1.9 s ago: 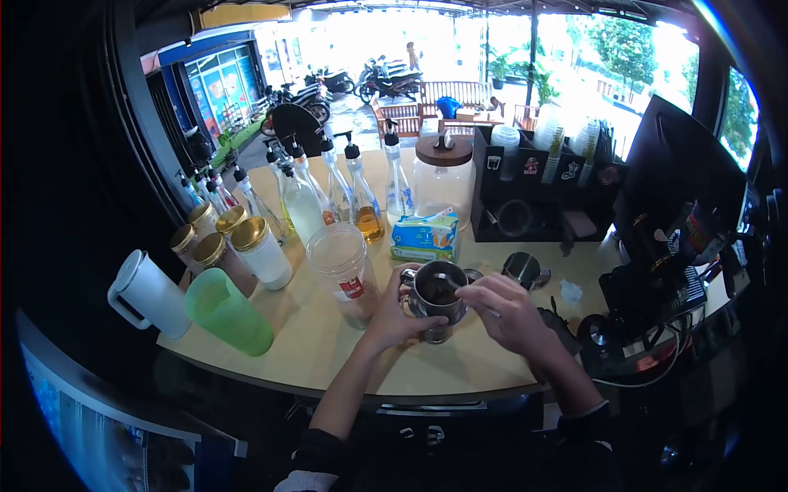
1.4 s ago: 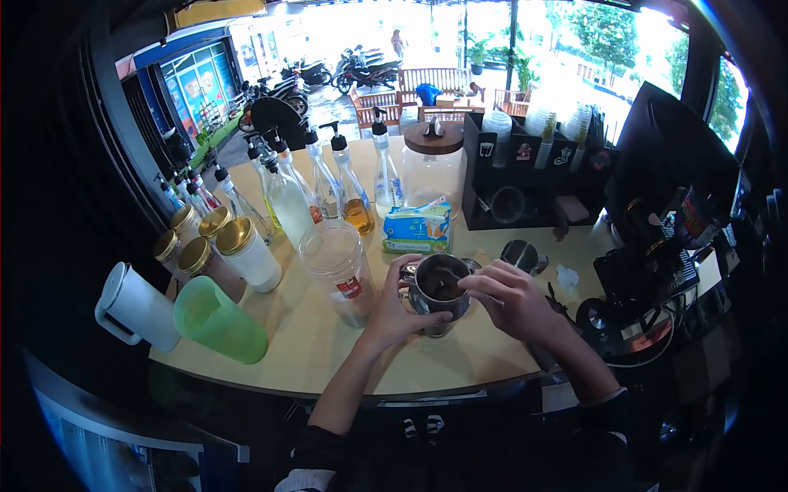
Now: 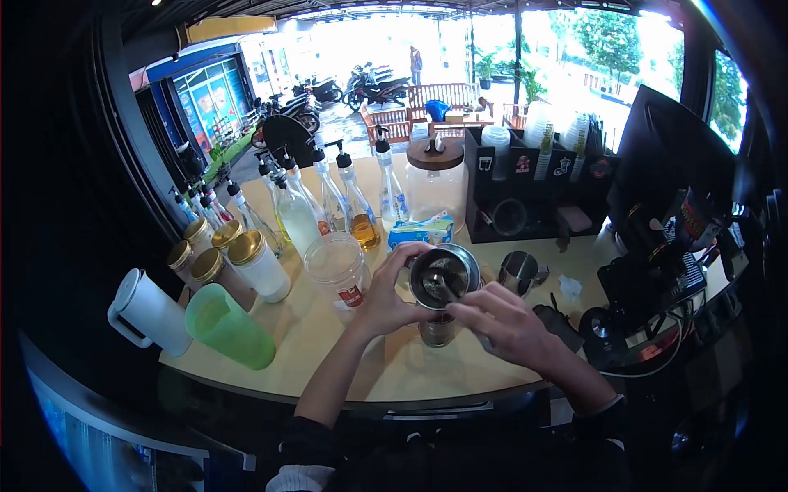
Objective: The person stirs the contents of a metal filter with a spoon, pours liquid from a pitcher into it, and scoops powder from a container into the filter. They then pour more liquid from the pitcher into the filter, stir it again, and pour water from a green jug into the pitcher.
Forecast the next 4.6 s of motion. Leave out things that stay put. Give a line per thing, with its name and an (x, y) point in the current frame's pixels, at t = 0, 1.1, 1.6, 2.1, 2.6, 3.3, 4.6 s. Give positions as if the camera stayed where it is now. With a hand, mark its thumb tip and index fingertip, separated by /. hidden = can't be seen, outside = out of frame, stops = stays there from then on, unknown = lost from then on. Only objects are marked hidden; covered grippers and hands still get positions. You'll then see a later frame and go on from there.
metal spoon: (456, 299) (470, 289) (473, 276) (474, 269) (472, 268) (465, 266) (478, 264)
left hand: (443, 307)/(431, 246) (430, 310)/(431, 247) (430, 307)/(434, 252) (429, 307)/(437, 252) (424, 311)/(441, 255) (421, 313)/(446, 258) (455, 302)/(416, 237)
right hand: (470, 327)/(452, 307) (473, 298)/(462, 288) (486, 272)/(469, 272) (482, 259)/(474, 261) (474, 261)/(466, 263) (465, 266)/(461, 265) (479, 261)/(471, 262)

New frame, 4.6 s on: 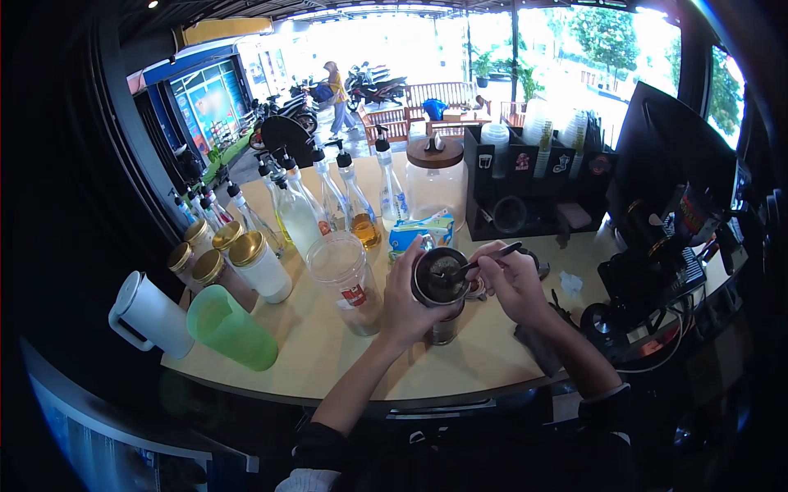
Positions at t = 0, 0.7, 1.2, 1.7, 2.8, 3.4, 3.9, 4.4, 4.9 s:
metal spoon: (480, 261) (481, 258) (474, 262) (474, 265) (475, 252) (475, 248) (470, 245) (467, 247) (472, 256)
left hand: (458, 299)/(418, 235) (450, 303)/(414, 225) (447, 306)/(417, 228) (447, 308)/(419, 229) (442, 300)/(419, 221) (441, 301)/(435, 217) (439, 303)/(447, 220) (434, 306)/(449, 223) (448, 317)/(444, 239)
right hand: (481, 258)/(473, 259) (479, 255)/(472, 255) (472, 256)/(468, 257) (475, 259)/(470, 261) (475, 243)/(469, 244) (471, 249)/(466, 248) (471, 241)/(460, 242) (464, 248)/(455, 248) (466, 256)/(460, 260)

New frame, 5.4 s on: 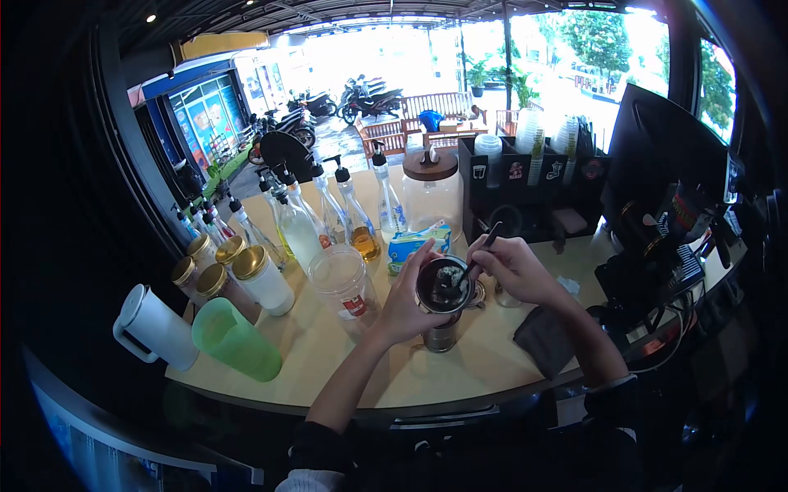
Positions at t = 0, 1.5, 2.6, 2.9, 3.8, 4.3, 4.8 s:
metal spoon: (475, 257) (471, 270) (473, 265) (470, 266) (475, 261) (455, 282) (425, 281)
left hand: (455, 310)/(428, 233) (455, 309)/(420, 246) (441, 316)/(432, 241) (440, 315)/(439, 240) (449, 317)/(419, 242) (450, 310)/(435, 261) (429, 279)/(429, 272)
right hand: (476, 251)/(472, 260) (460, 274)/(459, 268) (471, 264)/(467, 266) (467, 268)/(462, 272) (479, 251)/(475, 253) (452, 287)/(456, 278) (525, 259)/(525, 243)

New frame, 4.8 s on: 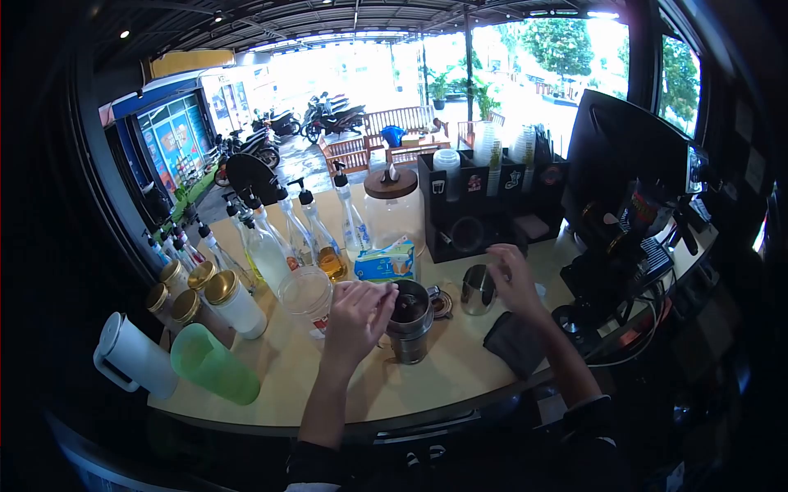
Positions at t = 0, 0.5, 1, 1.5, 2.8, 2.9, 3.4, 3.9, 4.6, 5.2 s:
metal spoon: (389, 296) (371, 293) (371, 290) (367, 290) (368, 288) (367, 287) (365, 290) stops
small steel pitcher: (479, 289) (481, 288) (468, 255) (416, 254) (399, 253) (398, 253) (398, 255) (402, 253) stops
left hand: (393, 294)/(392, 288) (373, 288)/(372, 281) (373, 286)/(371, 279) (371, 285)/(367, 278) (370, 283)/(366, 277) (372, 284)/(367, 274) (368, 286)/(363, 277) (368, 287)/(364, 281) stops
right hand: (486, 268)/(486, 253) (499, 281)/(498, 288) (495, 237)/(500, 247) (446, 231)/(464, 234) (419, 241)/(437, 237) (418, 241)/(437, 237) (416, 241)/(432, 238) (418, 238)/(438, 234) stops

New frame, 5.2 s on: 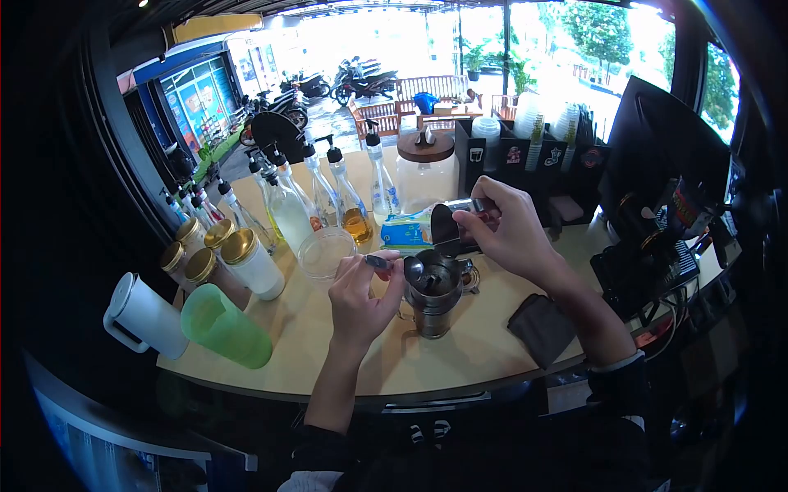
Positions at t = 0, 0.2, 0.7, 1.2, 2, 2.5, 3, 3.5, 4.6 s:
metal spoon: (393, 264) (393, 264) (394, 263) (391, 265) (394, 264) (389, 267) (399, 262) (405, 265) (452, 278)
small steel pitcher: (458, 228) (466, 227) (471, 233) (453, 236) (476, 240) (460, 229) (507, 225) (505, 265) (502, 283)
left hand: (398, 261)/(395, 254) (399, 259)/(396, 253) (399, 258)/(393, 249) (397, 261)/(393, 253) (399, 261)/(395, 255) (396, 263)/(392, 256) (405, 263)/(403, 254) (414, 263)/(411, 255) (453, 297)/(423, 254)
right hand: (457, 213)/(480, 206) (468, 206)/(493, 205) (472, 217)/(495, 210) (454, 219)/(477, 213) (476, 225)/(495, 215) (461, 209)/(486, 208) (525, 220)/(535, 230) (527, 252)/(529, 263) (462, 296)/(457, 281)

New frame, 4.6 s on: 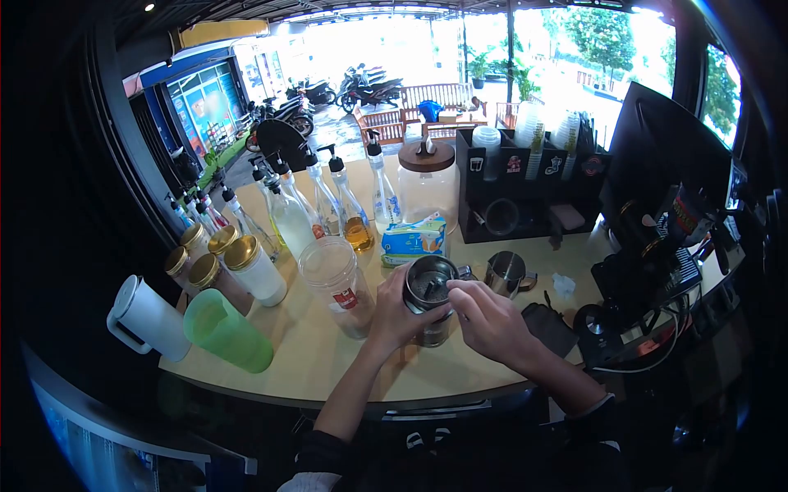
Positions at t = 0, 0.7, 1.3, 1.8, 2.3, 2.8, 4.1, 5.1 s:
metal spoon: (448, 288) (450, 297) (467, 274) (461, 272) (465, 267) (469, 259) (445, 288) (443, 273)
left hand: (450, 306)/(421, 263) (439, 311)/(423, 252) (428, 315)/(430, 254) (430, 315)/(432, 255) (428, 311)/(435, 252) (430, 309)/(442, 254) (444, 308)/(429, 249) (444, 313)/(430, 255)
right hand: (458, 305)/(452, 290) (458, 310)/(454, 302) (478, 269)/(461, 273) (470, 264)/(452, 268) (475, 255)/(465, 263) (466, 257)/(463, 261) (454, 311)/(444, 293) (445, 265)/(449, 262)

